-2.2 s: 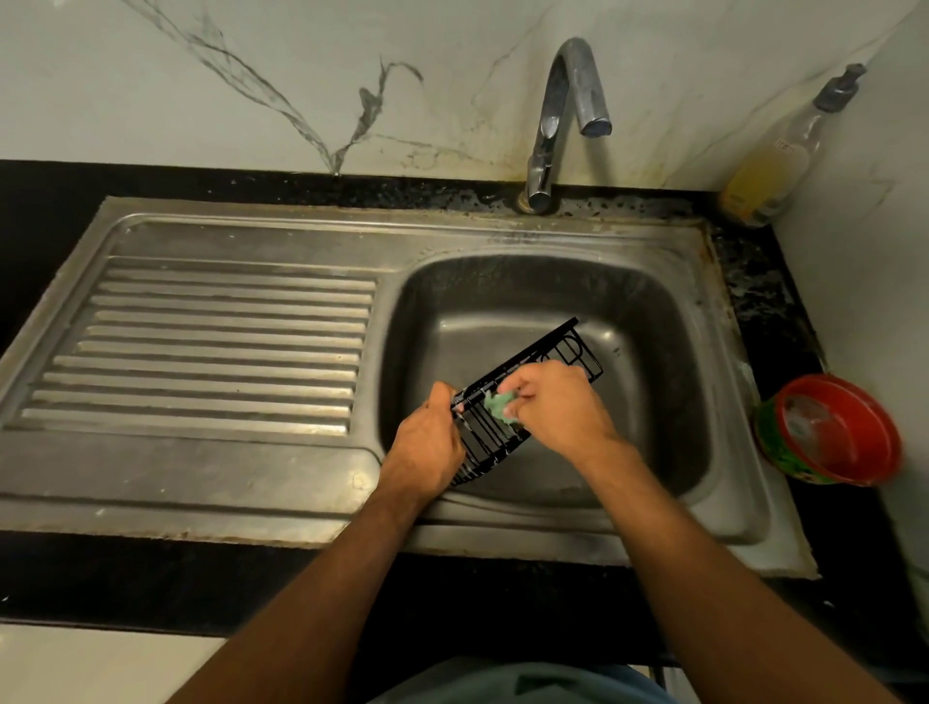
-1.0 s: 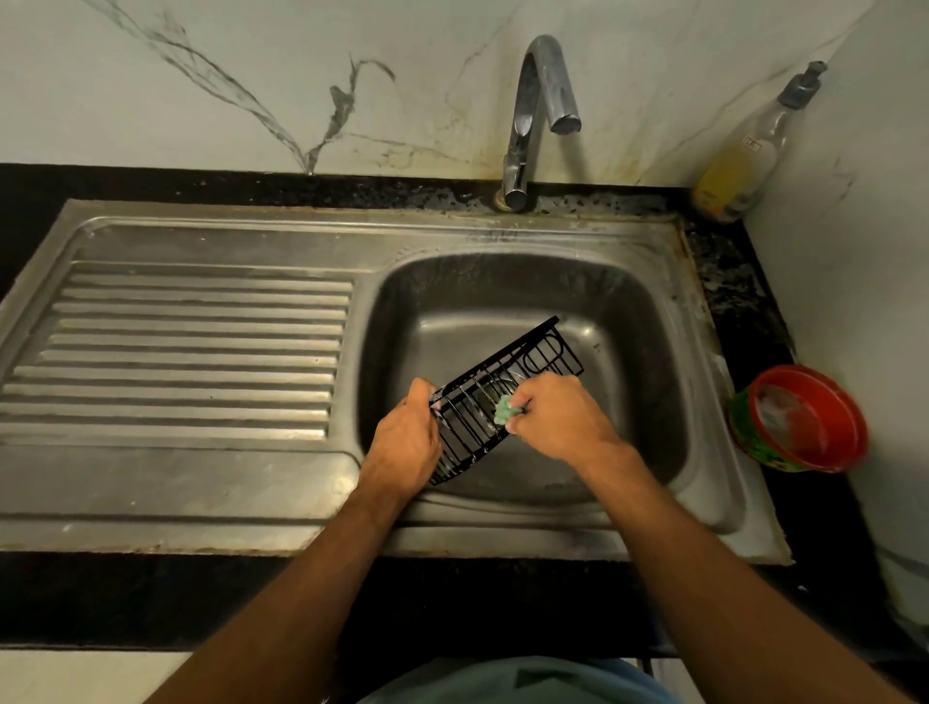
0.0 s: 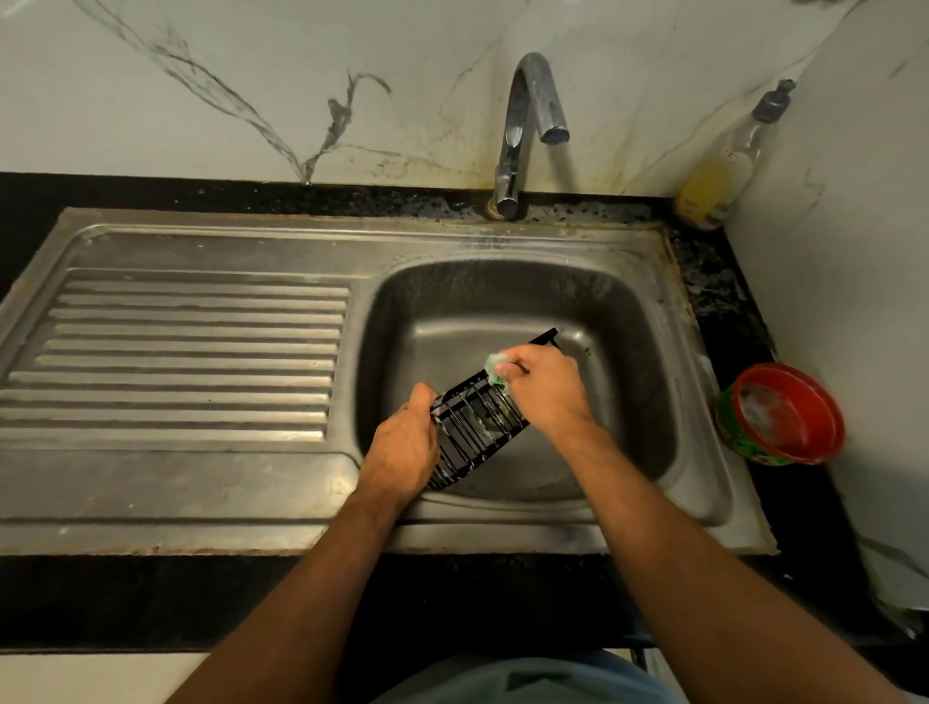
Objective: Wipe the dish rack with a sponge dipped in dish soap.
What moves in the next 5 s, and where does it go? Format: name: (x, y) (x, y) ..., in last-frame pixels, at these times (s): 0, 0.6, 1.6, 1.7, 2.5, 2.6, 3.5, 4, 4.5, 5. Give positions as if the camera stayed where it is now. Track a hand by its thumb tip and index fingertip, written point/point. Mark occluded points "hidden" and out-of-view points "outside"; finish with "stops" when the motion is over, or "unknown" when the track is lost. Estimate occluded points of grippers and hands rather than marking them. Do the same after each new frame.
black wire dish rack: (496, 411) (493, 407) (509, 413) (507, 410) (489, 393) stops
small green sponge: (498, 367) (490, 384) (518, 381) (508, 381) (469, 380) (489, 405) (518, 391) (522, 401) (514, 398) (525, 385)
left hand: (431, 415)/(433, 416) (427, 415)/(431, 413) (451, 411)/(451, 407) (455, 403)/(452, 405) (441, 397)/(434, 411) stops
right hand: (502, 365)/(494, 364) (492, 388)/(483, 378) (526, 386)/(521, 398) (521, 385)/(512, 398) (480, 388)/(473, 393) (502, 414)/(488, 419) (519, 387)/(509, 398) (520, 408)/(515, 410) (514, 405)/(511, 403) (526, 387)/(519, 382)

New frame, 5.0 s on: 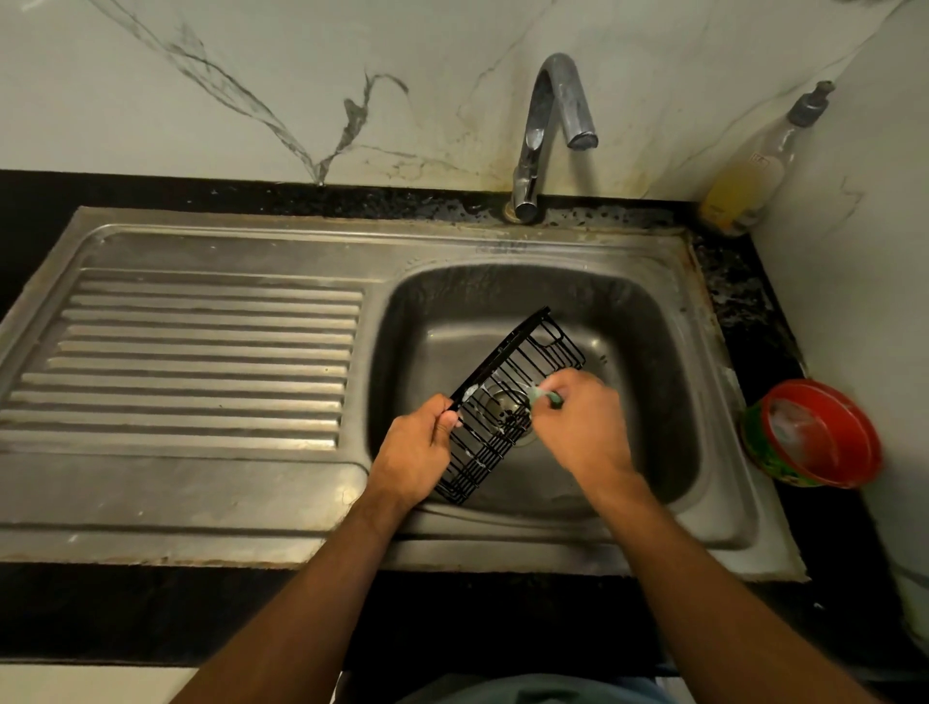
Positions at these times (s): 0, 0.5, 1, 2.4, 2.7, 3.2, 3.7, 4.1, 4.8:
small green sponge: (543, 396) (540, 394) (550, 379) (562, 333) (593, 376) (485, 385) (464, 402) (499, 374) (511, 372)
left hand: (452, 409)/(454, 423) (450, 410)/(452, 425) (453, 414)/(455, 428) (452, 413)/(456, 430) (454, 414)/(454, 432) (453, 420)/(459, 432) (454, 423)/(464, 428) (452, 442)/(471, 426) (443, 400)/(466, 420)
right hand: (543, 399)/(537, 393) (544, 385)/(537, 382) (559, 374)/(548, 370) (578, 328)/(572, 319) (601, 351)/(594, 353) (497, 386)/(484, 377) (474, 418)/(465, 411) (493, 388)/(487, 382) (515, 371)/(509, 364)

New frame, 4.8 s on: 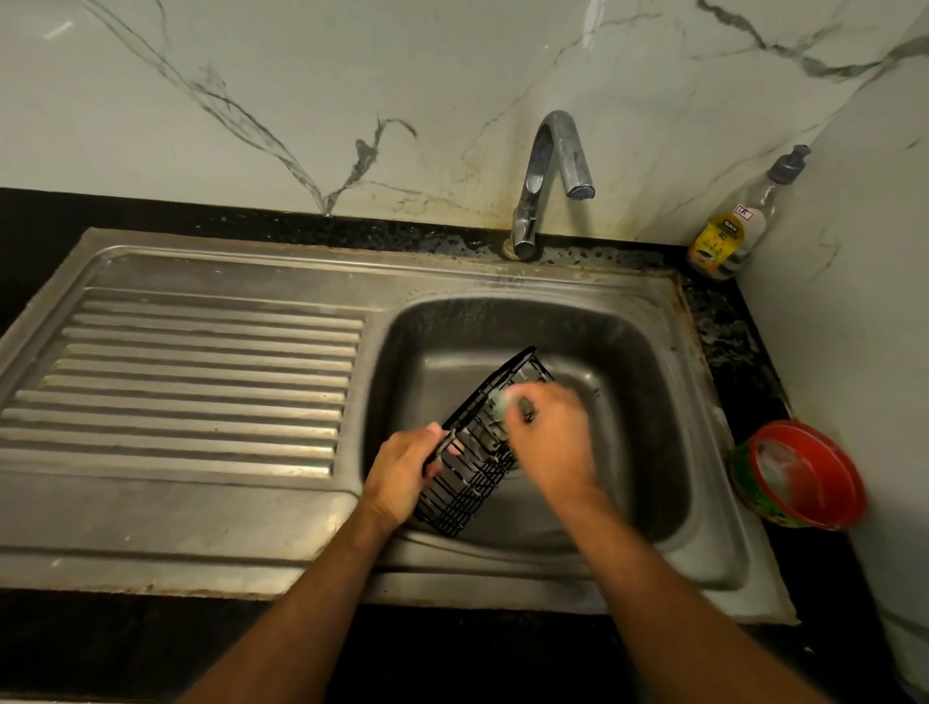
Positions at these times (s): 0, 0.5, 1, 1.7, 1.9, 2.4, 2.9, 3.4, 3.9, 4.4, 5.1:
black wire dish rack: (486, 441) (500, 420) (487, 406) (479, 425) (475, 425) (474, 435) (474, 433) (472, 433) (463, 431) (459, 417) (471, 448)
small green sponge: (507, 405) (553, 371) (486, 433) (478, 442) (533, 389) (459, 462) (468, 429) (502, 371) (523, 371) (516, 363) (463, 402)
left hand: (439, 430)/(461, 451) (431, 451)/(450, 452) (442, 462)/(458, 448) (430, 453)/(452, 455) (428, 453)/(447, 459) (418, 458)/(436, 466) (424, 455)/(437, 464) (422, 463)/(435, 466) (417, 445)/(423, 453) (407, 464)/(413, 453) (395, 404)/(412, 422)
right hand: (511, 404)/(505, 397) (555, 368)/(552, 354) (495, 429)/(481, 422) (491, 432)/(478, 424) (537, 389)/(525, 377) (469, 481)/(449, 473) (463, 440)/(452, 442) (498, 367)/(484, 365) (531, 371)/(526, 363) (515, 371)/(511, 357) (467, 395)/(457, 390)

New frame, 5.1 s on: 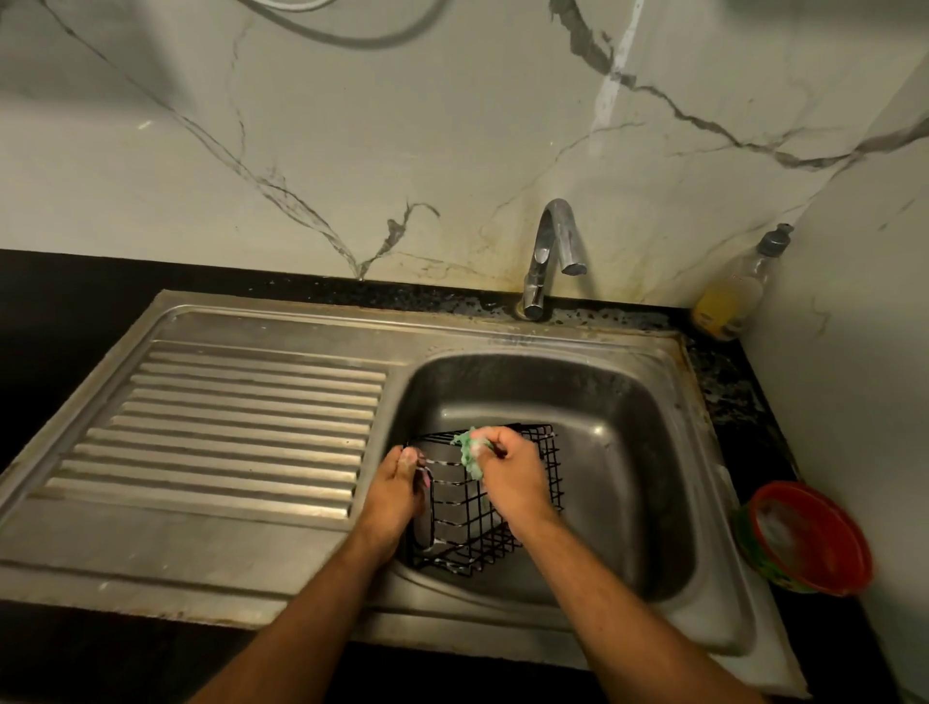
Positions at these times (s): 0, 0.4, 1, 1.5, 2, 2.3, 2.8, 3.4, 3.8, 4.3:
small green sponge: (472, 451) (507, 457) (492, 450) (498, 455) (535, 440) (506, 449) (499, 442) (531, 422) (468, 477) (478, 479)
left hand: (410, 452)/(425, 469) (440, 457)/(421, 458) (475, 473)/(399, 451) (473, 485)/(393, 456) (474, 484)/(397, 463) (460, 490)/(405, 471) (475, 479)/(406, 467) (473, 484)/(402, 467) (480, 477)/(402, 468) (471, 461)/(412, 457)
right hand: (476, 445)/(467, 440) (503, 458)/(499, 443) (491, 453)/(483, 436) (504, 457)/(494, 450) (539, 442)/(531, 432) (504, 451)/(497, 444) (518, 442)/(507, 435) (537, 424)/(529, 418) (482, 469)/(467, 460) (476, 485)/(472, 471)

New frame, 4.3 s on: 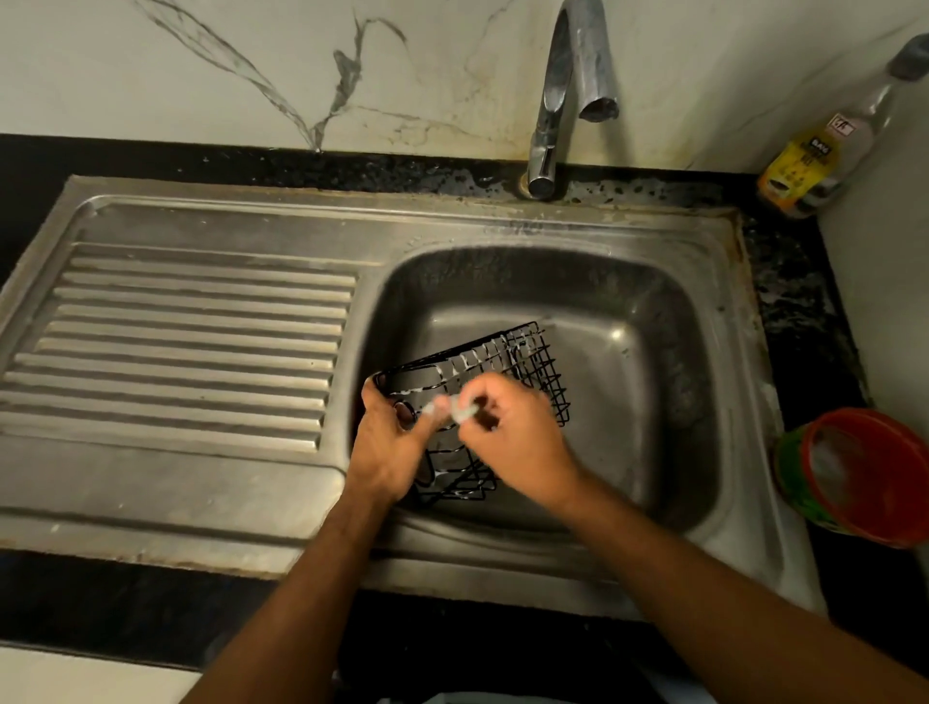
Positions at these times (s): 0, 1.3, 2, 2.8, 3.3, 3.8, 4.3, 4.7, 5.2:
small green sponge: (463, 409) (465, 437) (502, 424) (527, 405) (536, 407) (520, 448) (540, 424) (479, 468) (522, 431)
left hand: (453, 389)/(389, 378) (466, 394)/(389, 379) (468, 394)/(381, 376) (452, 398)/(392, 380) (460, 400)/(389, 382) (466, 395)/(383, 382) (462, 391)/(378, 381) (459, 398)/(380, 383) (450, 411)/(382, 385)
right hand: (461, 415)/(456, 400) (472, 442)/(468, 430) (497, 425)/(504, 428) (525, 410)/(525, 405) (547, 406)/(532, 398) (522, 450)/(520, 453) (544, 429)/(543, 426) (490, 465)/(490, 467) (519, 448)/(513, 444)

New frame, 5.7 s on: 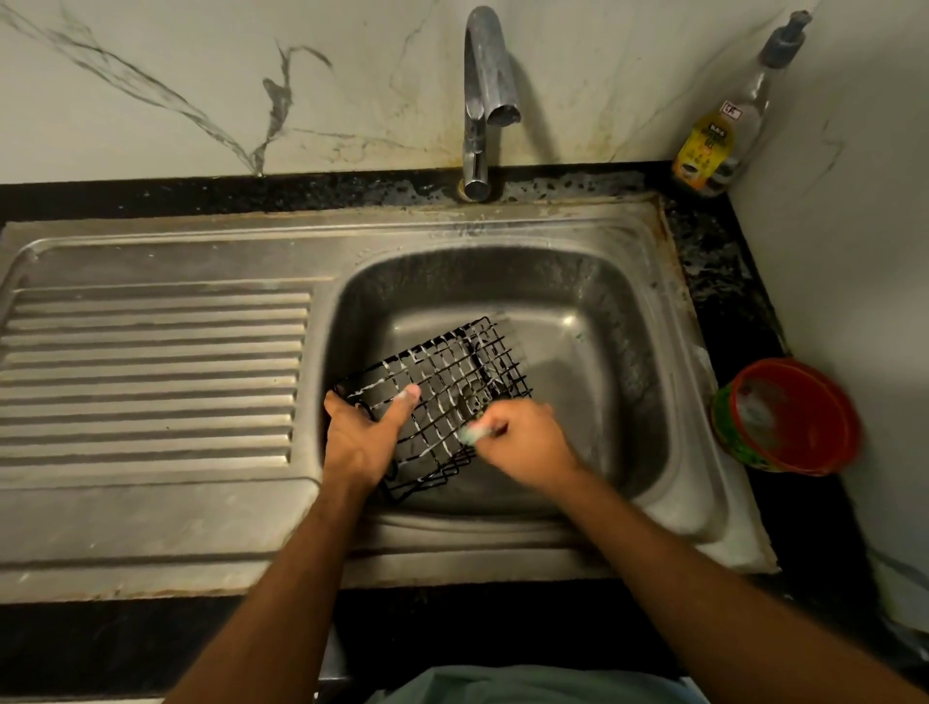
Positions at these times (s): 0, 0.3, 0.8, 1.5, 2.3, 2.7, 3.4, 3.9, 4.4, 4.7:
black wire dish rack: (434, 408) (436, 407) (440, 405) (437, 408) (457, 371) (433, 388) (403, 411) (426, 414) (460, 422) (438, 416)
small green sponge: (473, 433) (501, 434) (480, 449) (527, 411) (557, 312) (492, 310) (439, 352) (432, 381) (431, 375) (471, 360)
left hand: (416, 382)/(348, 388) (416, 378)/(351, 389) (386, 383)/(375, 402) (379, 382)/(372, 405) (382, 430)/(377, 377) (347, 374)/(394, 386) (294, 333)/(379, 350) (331, 327)/(397, 378) (375, 333)/(436, 380) (378, 305)/(446, 336)
right hand: (471, 448)/(468, 444) (502, 435)/(501, 435) (479, 459)/(488, 461) (527, 410)/(535, 414) (555, 321)/(562, 320) (496, 318)/(508, 314) (435, 364)/(429, 371) (433, 388)/(432, 392) (444, 375)/(448, 382) (473, 368)/(473, 371)

